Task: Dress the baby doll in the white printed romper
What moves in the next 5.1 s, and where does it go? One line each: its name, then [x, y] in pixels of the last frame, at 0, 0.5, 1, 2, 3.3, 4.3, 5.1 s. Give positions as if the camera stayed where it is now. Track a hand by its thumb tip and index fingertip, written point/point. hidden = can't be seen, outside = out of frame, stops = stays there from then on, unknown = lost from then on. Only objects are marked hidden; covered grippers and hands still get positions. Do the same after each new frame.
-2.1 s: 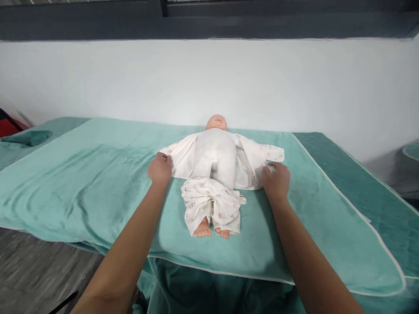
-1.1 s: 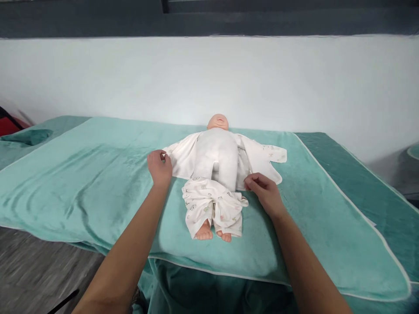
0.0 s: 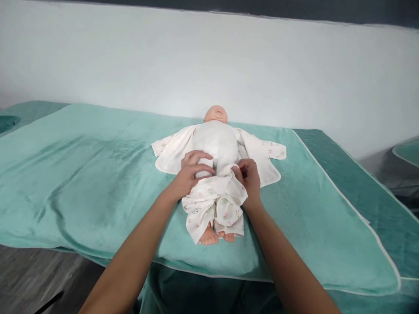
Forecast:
white printed baby pants: [215, 200] [213, 198] [211, 192] [210, 192] [210, 193] [211, 194] [210, 189]
left hand: [212, 174]/[213, 174] [207, 176]/[201, 179] [198, 154]/[195, 157] [196, 158]/[194, 159] [191, 176]/[202, 161] [193, 161]/[189, 159] [192, 141]/[186, 144]
right hand: [232, 166]/[238, 169] [234, 165]/[239, 167] [236, 162]/[239, 166] [233, 179]/[235, 171] [228, 172]/[234, 171] [238, 168]/[238, 156] [237, 158]/[233, 155]

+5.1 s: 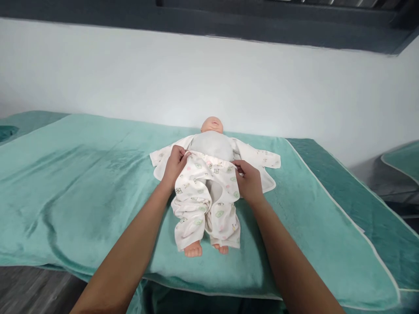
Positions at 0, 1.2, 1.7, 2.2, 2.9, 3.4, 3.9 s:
left hand: [190, 151]/[184, 154] [201, 155]/[201, 152] [198, 151]/[199, 151] [197, 154]/[193, 153] [199, 155]/[199, 154] stops
right hand: [233, 168]/[229, 165] [227, 158]/[228, 156] [228, 161]/[227, 154] [230, 158]/[230, 155] [230, 157]/[231, 155] [224, 162]/[226, 157] [226, 162]/[224, 157]

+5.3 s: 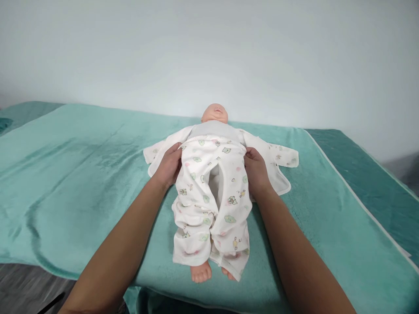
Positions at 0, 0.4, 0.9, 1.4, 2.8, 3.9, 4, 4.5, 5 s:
white printed baby pants: [212, 202] [211, 202] [211, 202] [211, 203] [210, 204] [212, 199] [212, 199] [214, 194] [213, 194]
left hand: [191, 147]/[185, 154] [185, 151]/[181, 143] [184, 147]/[181, 148] [183, 149]/[179, 147] [195, 145]/[192, 143] [198, 130]/[197, 134] [200, 131]/[199, 136] [196, 121]/[191, 127] [201, 128]/[209, 123]
right hand: [239, 151]/[240, 153] [239, 152]/[240, 152] [241, 150]/[240, 152] [245, 149]/[246, 151] [229, 143]/[233, 143] [224, 128]/[229, 138] [223, 130]/[230, 139] [225, 122]/[232, 129] [223, 124]/[221, 124]

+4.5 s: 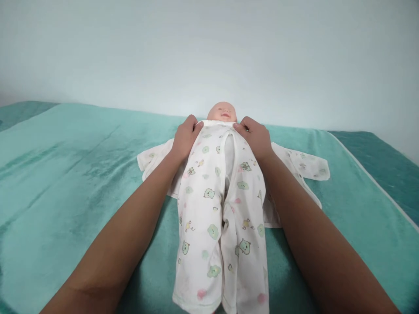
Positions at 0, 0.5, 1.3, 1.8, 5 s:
white printed baby pants: [221, 214] [220, 213] [218, 205] [220, 203] [222, 214]
left hand: [201, 122]/[195, 129] [206, 131]/[216, 125] [193, 166]/[201, 153] [197, 163]/[196, 155] unknown
right hand: [236, 123]/[244, 133] [233, 126]/[231, 127] [253, 166]/[249, 156] [246, 165]/[243, 165] [248, 164]/[245, 162]

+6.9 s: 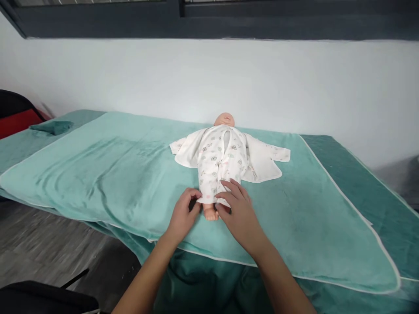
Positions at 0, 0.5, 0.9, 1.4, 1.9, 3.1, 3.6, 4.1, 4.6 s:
white printed baby pants: [220, 167] [220, 172] [221, 173] [226, 169] [226, 173] [229, 174] [226, 173] [227, 177] [226, 179]
left hand: [200, 200]/[202, 196] [198, 206]/[199, 207] [204, 212]/[207, 204] [230, 212]/[233, 203] [223, 221]/[231, 215] [214, 171]/[215, 168] unknown
right hand: [220, 204]/[215, 200] [214, 209]/[211, 213] [240, 210]/[238, 197] [240, 211]/[236, 214] [240, 228]/[237, 229] [236, 176]/[232, 169] [230, 174]/[226, 168] unknown

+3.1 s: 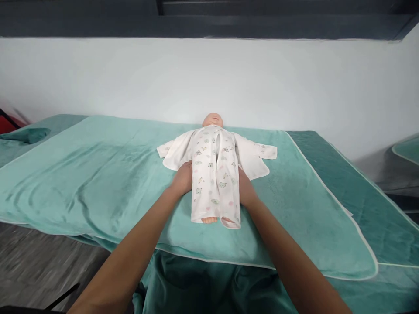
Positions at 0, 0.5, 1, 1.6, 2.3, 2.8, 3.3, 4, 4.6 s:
white printed baby top: [246, 153] [246, 153] [246, 153] [244, 156] [231, 144] [229, 151] [230, 152] [224, 158] [212, 145]

